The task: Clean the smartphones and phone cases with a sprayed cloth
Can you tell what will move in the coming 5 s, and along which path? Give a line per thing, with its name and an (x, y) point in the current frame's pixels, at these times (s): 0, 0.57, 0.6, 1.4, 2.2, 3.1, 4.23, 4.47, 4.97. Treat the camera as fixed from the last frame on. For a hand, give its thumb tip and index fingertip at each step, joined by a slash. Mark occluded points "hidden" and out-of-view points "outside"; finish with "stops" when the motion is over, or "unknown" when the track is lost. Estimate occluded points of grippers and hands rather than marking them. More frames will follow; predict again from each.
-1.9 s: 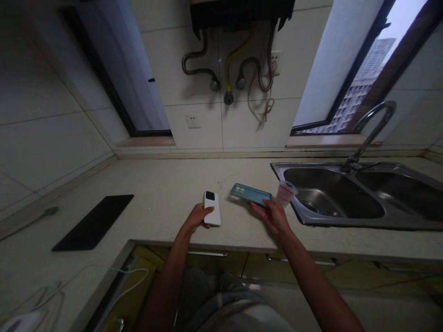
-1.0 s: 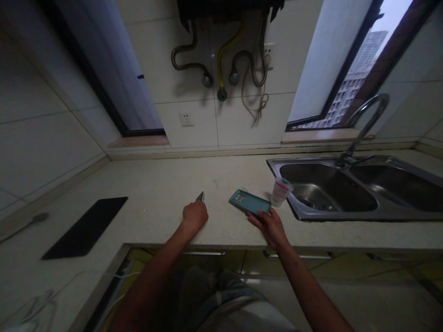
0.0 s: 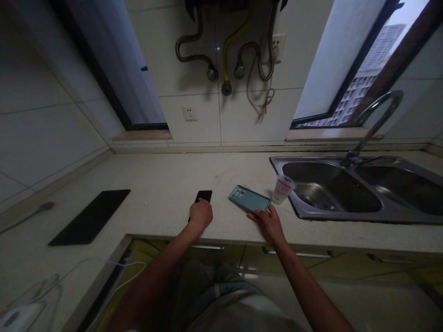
light blue phone case: (250, 200) (247, 204) (247, 204) (233, 206) (227, 202) stops
small grey cloth: hidden (248, 191) (248, 191) (248, 191) (260, 194) (251, 201) stops
clear bottle with pink label: (282, 189) (282, 189) (282, 189) (282, 189) (282, 189) (281, 185) (263, 179) stops
left hand: (208, 206)/(201, 199) (209, 203)/(197, 197) (209, 203)/(198, 196) (227, 210)/(229, 202) (258, 198)/(250, 184) (245, 188)/(249, 190) (248, 178)/(256, 185) (242, 180)/(250, 189) (245, 183)/(254, 191)
right hand: (256, 209)/(260, 204) (254, 213)/(256, 209) (253, 214)/(255, 209) (258, 212)/(255, 204) (262, 190)/(261, 192) (279, 180)/(279, 179) (261, 177)/(259, 174) (257, 181)/(255, 177) (260, 179)/(259, 176)

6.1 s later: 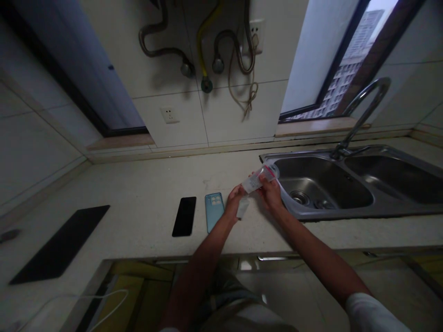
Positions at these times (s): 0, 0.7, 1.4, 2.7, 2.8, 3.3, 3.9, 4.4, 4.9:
small grey cloth: (242, 207) (241, 197) (245, 196) (240, 203) (240, 202) (239, 203) (241, 201) (240, 203) (237, 205)
clear bottle with pink label: (259, 179) (256, 182) (256, 185) (267, 175) (271, 173) (256, 186) (258, 182) (247, 193) (258, 183)
left hand: (245, 188)/(247, 184) (252, 195)/(244, 186) (255, 198)/(244, 186) (242, 195)/(238, 190) (242, 197)/(236, 189) (237, 193)/(238, 190) (237, 196)/(240, 187) (231, 189)/(240, 189) (235, 190)/(238, 190)
right hand: (261, 176)/(261, 172) (259, 177)/(257, 177) (258, 178)/(259, 180) (268, 173)/(269, 169) (267, 174)/(269, 168) (252, 190)/(255, 181) (257, 185)/(253, 178) (246, 199)/(244, 187) (262, 183)/(256, 177)

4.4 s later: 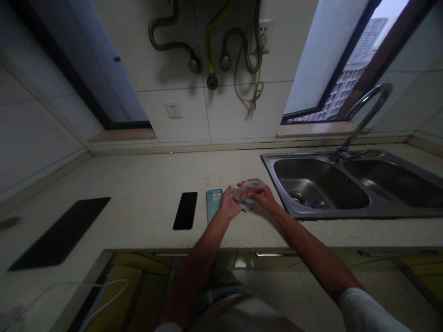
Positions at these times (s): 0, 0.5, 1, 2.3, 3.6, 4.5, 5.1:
light blue phone case: (215, 207) (215, 207) (215, 207) (215, 207) (218, 208) (224, 202) (227, 203)
small grey cloth: (241, 200) (238, 202) (238, 207) (238, 205) (237, 198) (239, 195) (240, 184)
clear bottle with pink label: (249, 190) (260, 181) (253, 187) (268, 179) stops
left hand: (232, 186)/(241, 186) (236, 188)/(239, 188) (245, 196)/(244, 190) (236, 188)/(234, 182) (217, 198)/(209, 191) (219, 189)/(227, 189) (217, 180)/(230, 181)
right hand: (248, 196)/(246, 184) (265, 181)/(258, 175) (247, 191)/(248, 180) (262, 179)/(272, 169) (241, 189)/(242, 194) (241, 188)/(238, 189) (237, 182)/(238, 182)

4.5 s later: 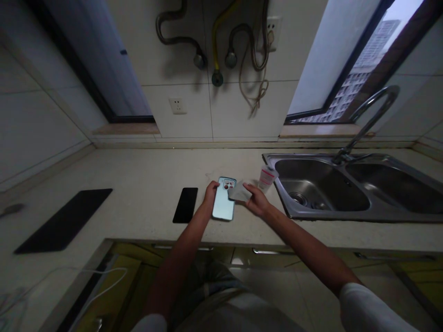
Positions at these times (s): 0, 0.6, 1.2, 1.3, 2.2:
small grey cloth: (239, 192) (241, 181) (223, 185) (220, 188) (233, 192)
left hand: (220, 185)/(227, 185) (218, 176)/(230, 178) (212, 176)/(225, 175) (209, 176)/(221, 174) (217, 176)/(229, 182)
right hand: (242, 185)/(238, 185) (238, 178)/(239, 178) (220, 199)/(212, 192) (220, 206)/(211, 200) (222, 206)/(225, 189)

